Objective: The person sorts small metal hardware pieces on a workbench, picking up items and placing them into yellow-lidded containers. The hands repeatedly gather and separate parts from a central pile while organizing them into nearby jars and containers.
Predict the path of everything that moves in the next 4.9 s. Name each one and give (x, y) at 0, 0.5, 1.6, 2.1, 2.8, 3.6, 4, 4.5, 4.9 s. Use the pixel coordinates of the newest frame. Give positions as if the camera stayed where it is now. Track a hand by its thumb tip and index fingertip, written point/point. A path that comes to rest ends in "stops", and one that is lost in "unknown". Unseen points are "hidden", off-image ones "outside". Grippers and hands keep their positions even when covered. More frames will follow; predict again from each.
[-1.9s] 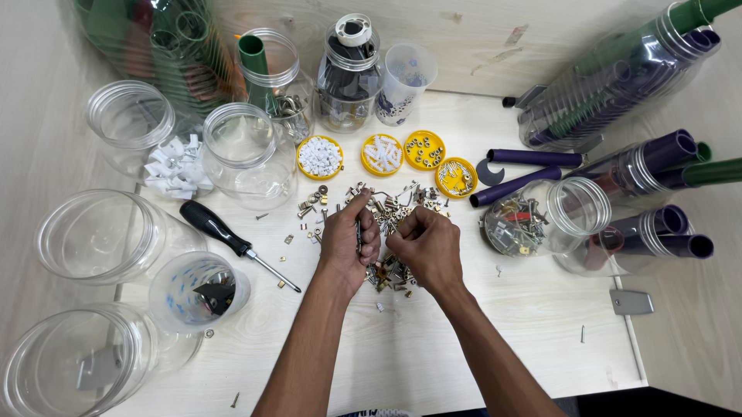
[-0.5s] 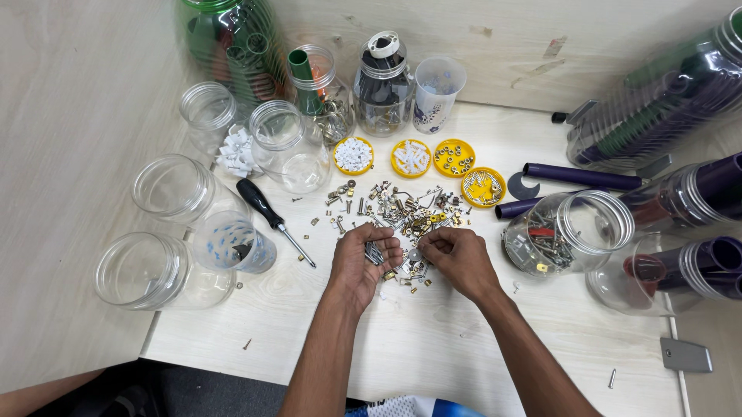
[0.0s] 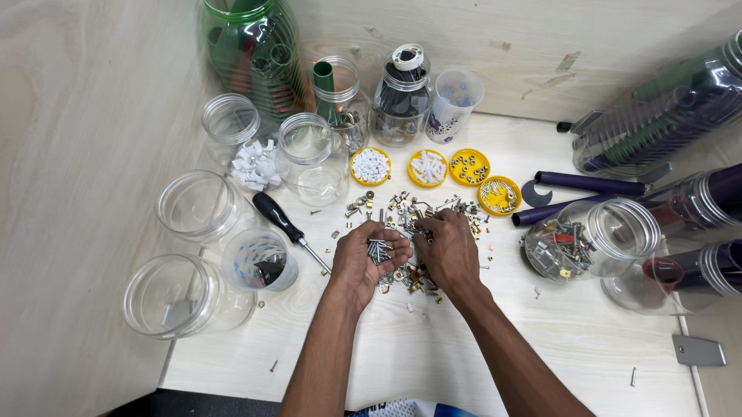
bunch of silver screws: (378, 250) (368, 240) (363, 243) (378, 243) (373, 240) (366, 239) (368, 239) (358, 236) (356, 237)
left hand: (379, 223)/(394, 235) (372, 210)/(384, 226) (370, 205)/(365, 231) (393, 208)/(389, 232) (385, 205)/(385, 227) (375, 203)/(376, 226) (376, 203)/(383, 220) (365, 197)/(366, 222) (360, 207)/(354, 227)
right hand: (418, 237)/(420, 222) (414, 229)/(421, 225) (414, 239)/(422, 225) (406, 233)/(410, 224) (413, 230)/(417, 223) (411, 232)/(417, 226) (407, 234)/(414, 235) (418, 223)/(418, 227) (420, 228)/(423, 225)

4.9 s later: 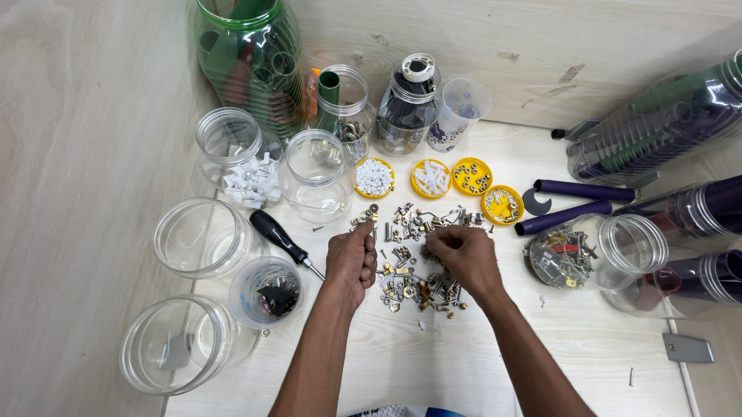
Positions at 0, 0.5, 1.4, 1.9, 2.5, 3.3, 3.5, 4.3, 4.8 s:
bunch of silver screws: (369, 255) (365, 255) (373, 252) (380, 253) (381, 266) (404, 285) (407, 296) hidden hidden
left hand: (370, 223)/(367, 245) (370, 222)/(374, 242) (379, 230)/(389, 235) (379, 218)/(391, 224) (386, 226)/(385, 251) (410, 272)/(422, 265) (411, 283)/(417, 275) (418, 272)/(407, 300) (420, 271)/(414, 297)
right hand: (431, 243)/(432, 238) (393, 244)/(394, 222) (401, 221)/(406, 218) (386, 240)/(386, 235) (431, 236)/(430, 237) (437, 267)/(434, 270) (448, 272)/(442, 273) (486, 270)/(485, 261) (479, 242)/(482, 224)

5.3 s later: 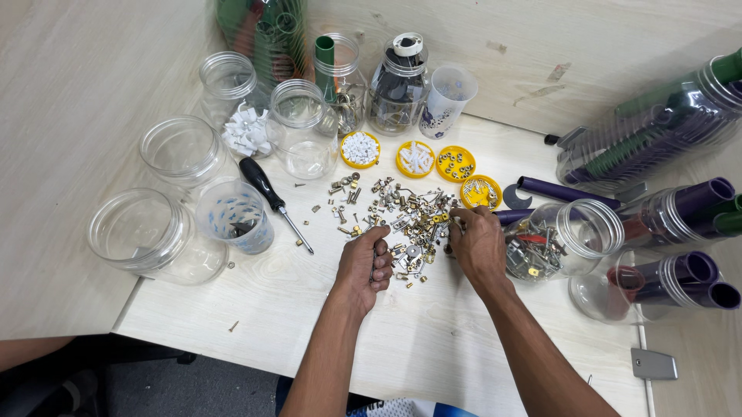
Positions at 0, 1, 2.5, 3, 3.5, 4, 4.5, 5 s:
left hand: (387, 227)/(376, 249) (394, 221)/(383, 241) (396, 224)/(398, 239) (390, 233)/(405, 233) (396, 221)/(403, 239) stops
right hand: (455, 227)/(455, 212) (462, 231)/(460, 220) (429, 226)/(430, 225) (452, 229)/(454, 219) (444, 227)/(455, 217) (452, 227)/(453, 222) (451, 227)/(454, 226) (457, 235)/(456, 226)

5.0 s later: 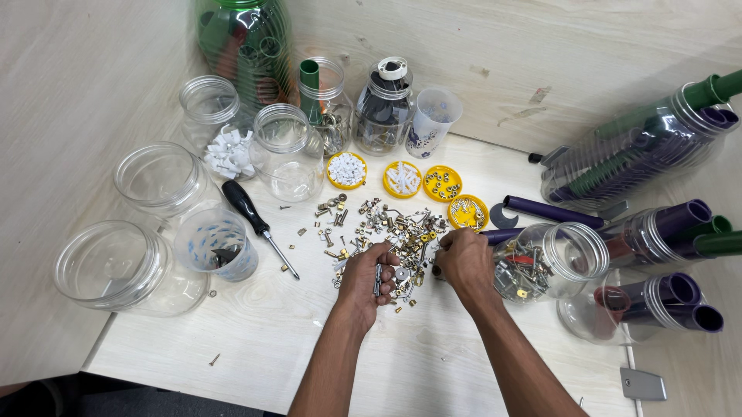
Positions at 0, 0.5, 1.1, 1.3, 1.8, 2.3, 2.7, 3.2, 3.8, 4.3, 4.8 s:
left hand: (388, 244)/(393, 263) (392, 247)/(399, 263) (389, 245)/(388, 271) (394, 247)/(376, 272) (396, 244)/(380, 268) (395, 245)/(380, 268) (393, 244)/(379, 268) (383, 233)/(395, 254) (369, 228)/(360, 253) (368, 232)/(360, 256) (365, 227)/(379, 245)
right hand: (446, 255)/(445, 246) (441, 244)/(450, 235) (434, 254)/(425, 240) (443, 251)/(448, 238) (435, 242)/(437, 229) (434, 245)/(436, 234) (439, 253)/(446, 254) (406, 258)/(408, 256) (393, 258)/(389, 242) (395, 253)/(393, 245) (398, 235)/(397, 228)

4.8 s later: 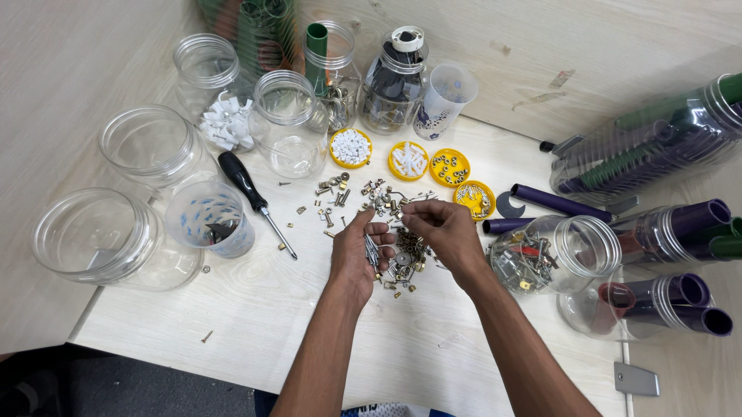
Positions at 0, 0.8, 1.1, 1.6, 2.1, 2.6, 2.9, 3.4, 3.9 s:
bunch of silver screws: (372, 251) (371, 252) (370, 253) (392, 248) (380, 248) (367, 248) (360, 248) (347, 245) (333, 241)
left hand: (370, 209)/(384, 227) (377, 212)/(368, 239) (372, 213)/(377, 232) (397, 207)/(396, 226) (403, 208)/(387, 234) (389, 211)/(371, 235) (373, 210)/(369, 230) (358, 209)/(335, 229) (350, 206)/(346, 228)
right hand: (405, 218)/(403, 212) (395, 233)/(396, 226) (399, 219)/(399, 213) (413, 253)/(402, 243) (425, 247)/(421, 243) (425, 263)/(426, 255) (421, 257)/(432, 235) (418, 251)/(435, 239) (439, 250)/(455, 238)

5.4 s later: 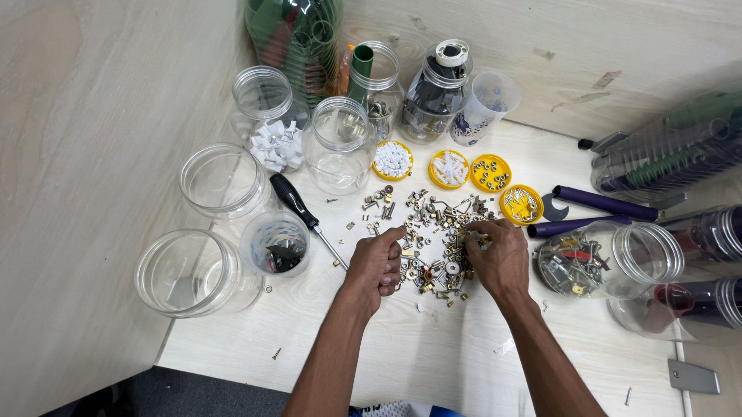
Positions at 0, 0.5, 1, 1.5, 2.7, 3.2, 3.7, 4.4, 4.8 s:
bunch of silver screws: hidden hidden hidden hidden (420, 270) (502, 257) (609, 241) hidden hidden
left hand: (405, 230)/(387, 254) (406, 234)/(390, 260) (394, 237)/(377, 265) (393, 238)/(377, 267) (418, 229)/(428, 254) (474, 228)/(458, 255) (615, 186)/(595, 219) (708, 185)/(685, 221) (693, 174)/(658, 212)
right hand: (467, 240)/(471, 226) (462, 231)/(467, 225) (472, 231)/(470, 221) (470, 233)/(470, 225) (436, 260)/(435, 259) (498, 260)/(482, 262) (594, 247)/(552, 238) (555, 251)/(524, 254) (551, 254)/(525, 259)

